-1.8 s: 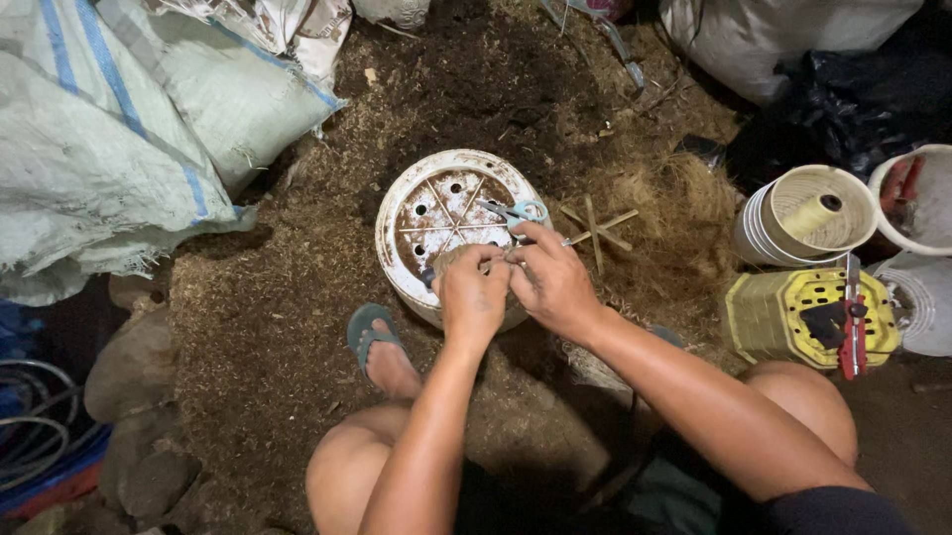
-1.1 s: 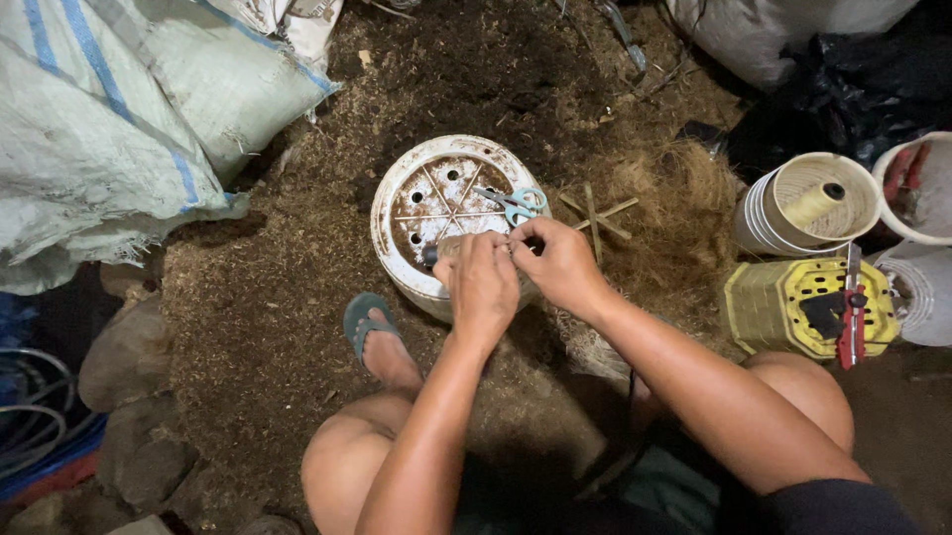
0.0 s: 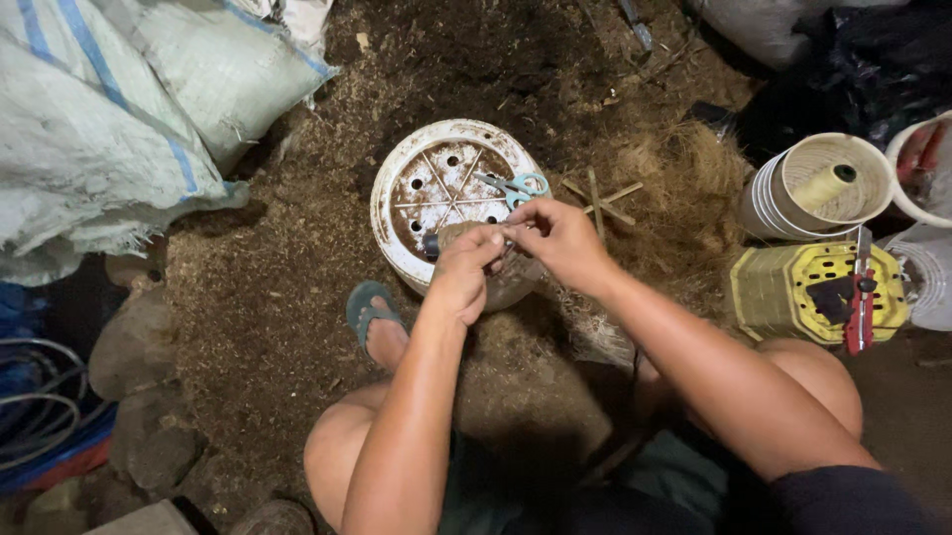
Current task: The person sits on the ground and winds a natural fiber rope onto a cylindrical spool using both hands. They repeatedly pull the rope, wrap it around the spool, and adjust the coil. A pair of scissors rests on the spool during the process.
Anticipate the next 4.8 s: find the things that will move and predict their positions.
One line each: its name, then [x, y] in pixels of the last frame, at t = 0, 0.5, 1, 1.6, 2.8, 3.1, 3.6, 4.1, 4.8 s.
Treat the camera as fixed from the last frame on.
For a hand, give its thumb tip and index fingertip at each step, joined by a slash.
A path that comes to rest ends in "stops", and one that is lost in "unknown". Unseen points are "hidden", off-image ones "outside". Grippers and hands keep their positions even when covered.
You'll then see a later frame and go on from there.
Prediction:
loose length of brown twine: [504, 230] [511, 223] [516, 221] hidden hidden [512, 217] [508, 218] [513, 214] [516, 212]
left hand: [501, 235]/[510, 234] [508, 231]/[508, 222] [512, 229]/[510, 230] [518, 238]/[517, 231] [511, 221]/[511, 230] [506, 221]/[514, 231] [504, 222]/[508, 217] [514, 219]/[513, 224] [505, 232]/[513, 220]
right hand: [511, 232]/[513, 225] [516, 218]/[516, 217] [530, 202]/[528, 205] [534, 222]/[538, 218] [523, 204]/[522, 202] [514, 195]/[515, 201] [513, 200]/[502, 204] [517, 205]/[513, 213] [522, 191]/[512, 204]

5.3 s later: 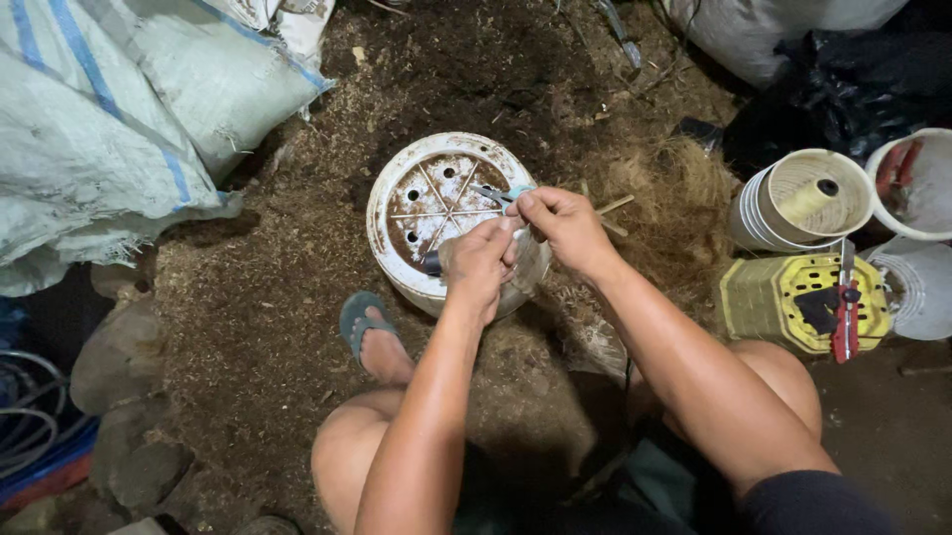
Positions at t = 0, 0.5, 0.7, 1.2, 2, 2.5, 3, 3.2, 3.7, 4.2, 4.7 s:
loose length of brown twine: [515, 214] [516, 216] [519, 217] [512, 231] [488, 258] [489, 241] [489, 252] [488, 249] [496, 237] [488, 235] [515, 232]
left hand: [506, 222]/[524, 225] [510, 215]/[522, 232] [510, 221]/[520, 231] [507, 231]/[500, 218] [468, 184]/[460, 214] [470, 187]/[467, 206] [466, 184]/[465, 203] [461, 184]/[460, 202] [424, 172]/[431, 190] [479, 190]/[484, 203] [513, 229]/[505, 244]
right hand: [523, 199]/[512, 211] [519, 187]/[513, 209] [517, 189]/[512, 210] [519, 245]/[512, 221] [492, 251]/[499, 262] [507, 233]/[497, 256] [493, 250]/[499, 272] [493, 254]/[506, 272] [516, 251]/[524, 260] [495, 251]/[495, 254] [514, 252]/[513, 242]

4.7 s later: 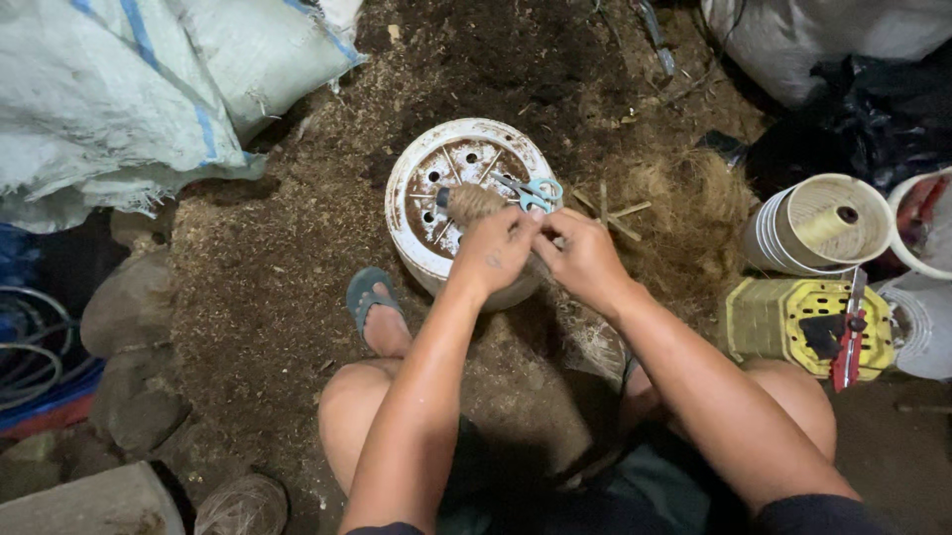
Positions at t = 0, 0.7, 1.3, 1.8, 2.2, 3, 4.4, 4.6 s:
spool of brown twine: [473, 205] [473, 205] [473, 205] [473, 205] [473, 205] [473, 205] [535, 211] [539, 229]
light blue scissors: [533, 192] [533, 192] [533, 192] [533, 192] [544, 200] [538, 240] hidden hidden
loose length of brown twine: [538, 220] [523, 243] [546, 211] [511, 223] [499, 210] [512, 206] [597, 363] [597, 363]
left hand: [537, 216]/[527, 232] [524, 200]/[507, 208] [540, 221]/[541, 216] [503, 208]/[510, 212] [494, 204]/[496, 198] [505, 195]/[509, 191] [496, 214]/[489, 191] [538, 268]/[513, 204]
right hand: [536, 239]/[535, 229] [525, 252]/[532, 260] [553, 207]/[553, 202] [552, 199]/[548, 182] [553, 216]/[554, 191] [531, 251]/[533, 226] [574, 249]/[548, 173] [591, 258]/[573, 160]

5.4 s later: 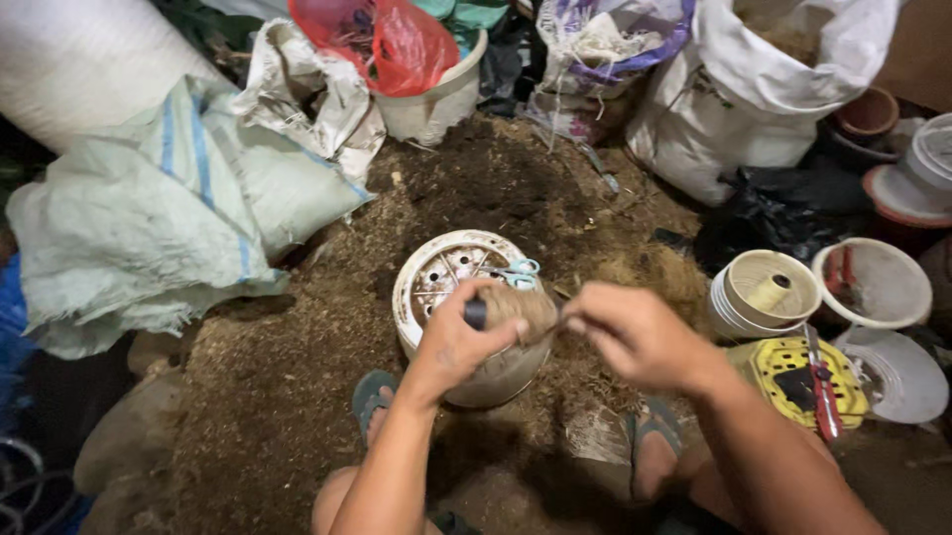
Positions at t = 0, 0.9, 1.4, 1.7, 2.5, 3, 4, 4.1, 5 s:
spool of brown twine: [515, 312] [504, 306] [528, 339] [482, 279] [470, 290] [477, 291] [295, 255] [209, 275] [11, 466]
loose length of brown twine: [559, 324] [553, 339] [545, 295] [518, 338] [526, 343] [507, 339] [452, 335] [429, 339] [436, 404]
left hand: [522, 327]/[506, 291] [517, 323]/[486, 282] [515, 348]/[514, 307] [487, 296]/[466, 266] [480, 312]/[454, 275] [475, 305]/[459, 270] [254, 289]/[288, 262] [170, 315]/[215, 276] outside
right hand: [581, 330]/[576, 326] [577, 344]/[584, 334] [546, 311]/[539, 311] [527, 358]/[522, 360] [550, 356]/[539, 357] [513, 348]/[505, 350] [521, 371]/[514, 355] [537, 373]/[537, 367] [742, 341]/[759, 317]

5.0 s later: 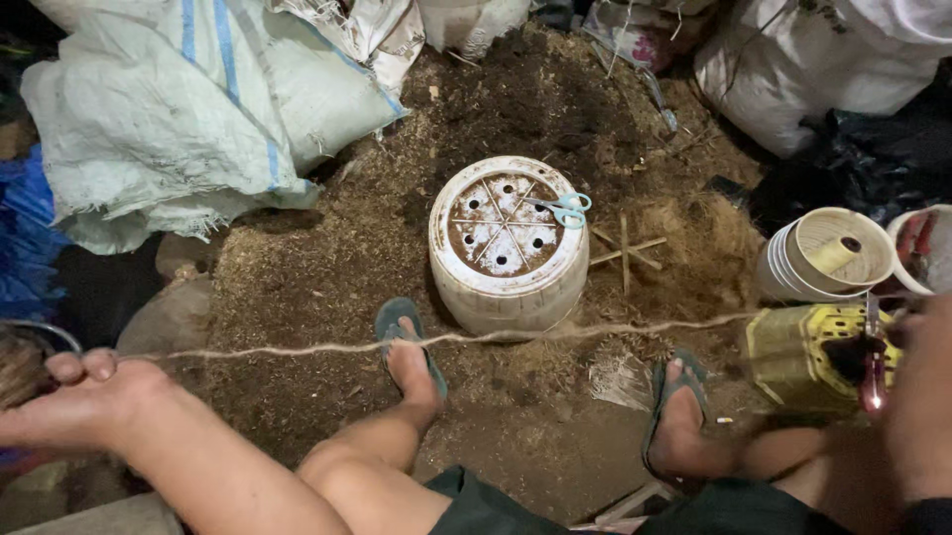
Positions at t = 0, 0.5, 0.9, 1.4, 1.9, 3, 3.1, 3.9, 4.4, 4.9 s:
spool of brown twine: [18, 369] [452, 170] [310, 120] [510, 280] [449, 259] [555, 290] [579, 330] [327, 203] [481, 227] [568, 271]
loose length of brown twine: [446, 339] [460, 317] [481, 282] [662, 283] [525, 296] [595, 304] [601, 300] [548, 318] [550, 323] [552, 329]
left hand: outside [409, 195]/[428, 178] [240, 138]/[279, 139] [494, 300]/[474, 262] [505, 271]/[491, 249] [563, 306]/[542, 258] [572, 344]/[560, 305] [278, 237]/[330, 188] [417, 229]/[450, 203] [548, 267]/[521, 258]
right hand: [775, 304]/[798, 281] [585, 319]/[577, 240] [557, 344]/[554, 346] [707, 327]/[682, 297] [539, 307]/[526, 301] [610, 309]/[605, 306] [613, 295]/[613, 295] [580, 334]/[582, 336] [593, 321]/[588, 257] [568, 332]/[572, 332]

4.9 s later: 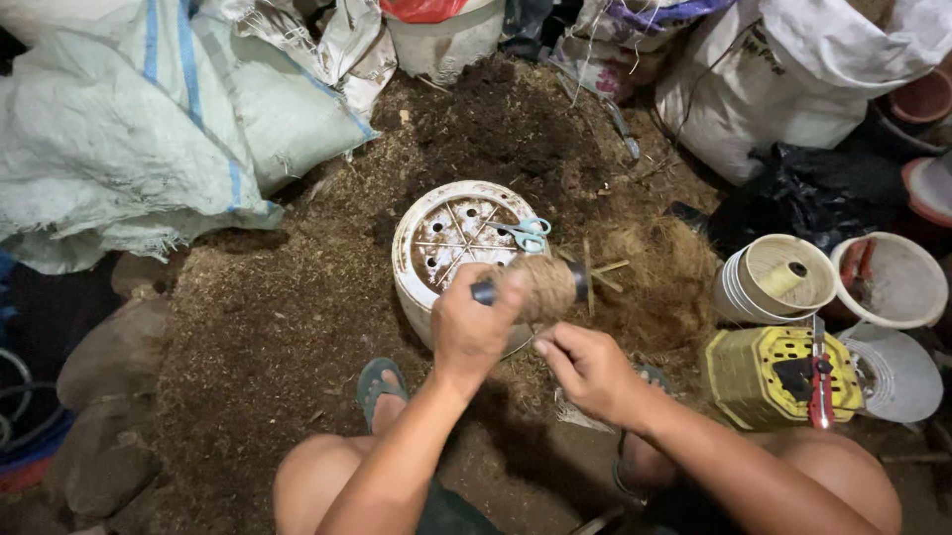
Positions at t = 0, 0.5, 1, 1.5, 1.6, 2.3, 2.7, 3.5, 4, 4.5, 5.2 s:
spool of brown twine: [537, 288] [577, 362] [536, 304] [519, 291] [518, 288] [512, 288] [512, 287] [530, 355] [505, 281] [508, 289] [504, 271]
loose length of brown twine: [524, 345] [585, 329] [568, 286] [552, 307] [552, 307] [546, 333] [544, 323] [552, 319] [524, 331] [520, 340] [520, 341]
left hand: [517, 285]/[493, 275] [564, 364]/[556, 327] [496, 280]/[515, 273] [519, 306]/[507, 270] [532, 316]/[501, 270] [516, 327]/[488, 263] [522, 321]/[481, 271] [495, 298]/[501, 309] [458, 259]/[455, 268] [457, 273]/[471, 285] [451, 252]/[460, 264]
right hand: [539, 348]/[543, 348] [599, 322]/[597, 318] [573, 282]/[568, 284] [564, 312]/[557, 306] [562, 314]/[555, 305] [567, 347]/[560, 341] [556, 336]/[545, 334] [551, 314]/[550, 319] [535, 359]/[525, 365] stops

